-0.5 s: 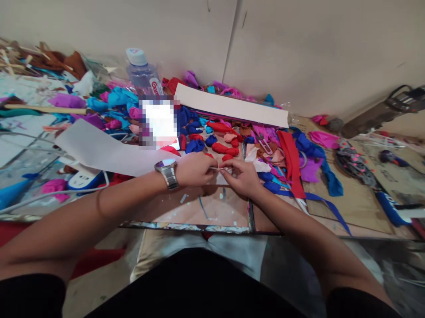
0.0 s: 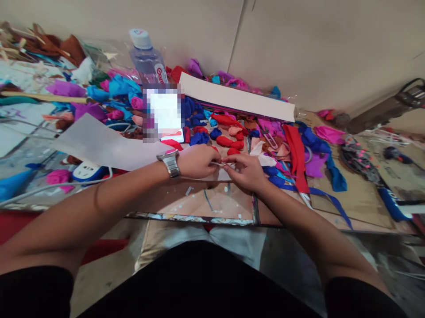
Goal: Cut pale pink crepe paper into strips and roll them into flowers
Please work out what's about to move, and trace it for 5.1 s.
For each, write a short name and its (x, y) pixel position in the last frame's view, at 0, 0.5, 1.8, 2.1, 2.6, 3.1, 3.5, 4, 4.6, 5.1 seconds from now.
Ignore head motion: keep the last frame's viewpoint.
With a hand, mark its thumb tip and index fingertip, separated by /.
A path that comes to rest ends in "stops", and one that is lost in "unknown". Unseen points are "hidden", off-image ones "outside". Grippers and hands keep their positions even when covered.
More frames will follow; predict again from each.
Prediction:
left hand: (217, 165)/(216, 167) (217, 166)/(216, 167) (221, 166)/(213, 170) (220, 163)/(215, 167) (220, 169)/(213, 169) (222, 166)/(212, 169) (225, 166)/(217, 170) (227, 166)/(219, 171) (219, 166)/(216, 167) (206, 154)/(206, 158)
right hand: (225, 167)/(222, 162) (223, 167)/(221, 164) (225, 168)/(221, 166) (223, 167)/(222, 163) (224, 167)/(223, 165) (225, 166)/(224, 163) (223, 166)/(225, 165) (225, 165)/(226, 165) (228, 165)/(229, 166) (236, 159)/(237, 161)

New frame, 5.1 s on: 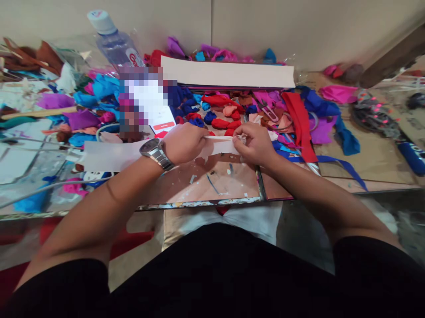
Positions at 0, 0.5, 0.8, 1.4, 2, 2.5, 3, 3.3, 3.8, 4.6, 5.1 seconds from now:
left hand: (202, 140)/(203, 144) (209, 142)/(211, 146) (204, 139)/(205, 144) (210, 142)/(210, 146) (220, 153)/(213, 157) (223, 154)/(210, 159) (218, 154)/(213, 159) (216, 153)/(214, 158) (221, 149)/(214, 155) (223, 148)/(221, 148) (221, 149)/(216, 152)
right hand: (234, 140)/(235, 141) (230, 143)/(231, 144) (232, 142)/(232, 143) (231, 143)/(231, 144) (226, 150)/(226, 151) (222, 154)/(224, 152) (222, 152)/(221, 151) (223, 153)/(220, 153) (223, 151)/(221, 150) (227, 147)/(225, 149) (226, 148)/(226, 150)

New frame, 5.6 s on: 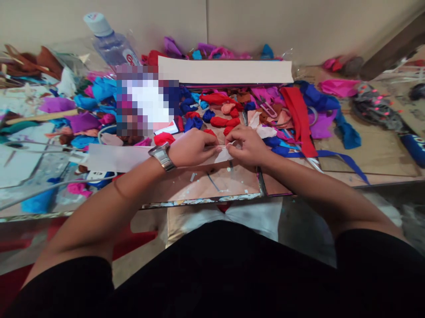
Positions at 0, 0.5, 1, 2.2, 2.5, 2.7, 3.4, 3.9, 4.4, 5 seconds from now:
left hand: (222, 150)/(212, 155) (220, 150)/(206, 155) (220, 151)/(203, 156) (218, 151)/(206, 156) (218, 152)/(207, 157) (218, 151)/(209, 156) (220, 152)/(211, 158) stops

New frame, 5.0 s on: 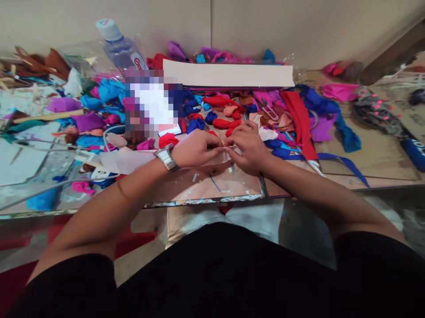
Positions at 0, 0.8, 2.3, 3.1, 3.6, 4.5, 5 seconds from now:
pale pink crepe paper strip: (145, 157) (146, 155) (144, 160) (142, 159) (142, 159) (175, 173) (175, 171)
left hand: (227, 150)/(216, 157) (227, 153)/(215, 158) (225, 152)/(211, 158) (224, 153)/(207, 156) (224, 157)/(210, 157) stops

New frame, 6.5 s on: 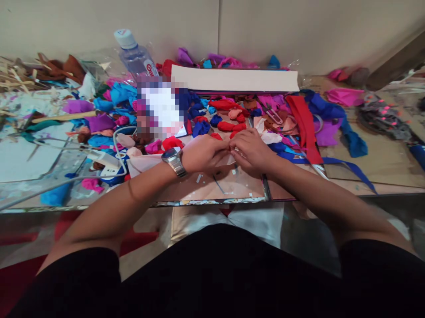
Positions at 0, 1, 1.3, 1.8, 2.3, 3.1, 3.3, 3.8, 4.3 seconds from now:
pale pink crepe paper strip: (153, 162) (156, 158) (182, 171) stops
left hand: (229, 152)/(224, 156) (229, 152)/(221, 156) (223, 153)/(216, 158) (215, 155)/(208, 158) (220, 154)/(208, 157) (220, 156)/(212, 159) (222, 155)/(212, 159) (223, 157)/(217, 161) (226, 158)/(215, 161)

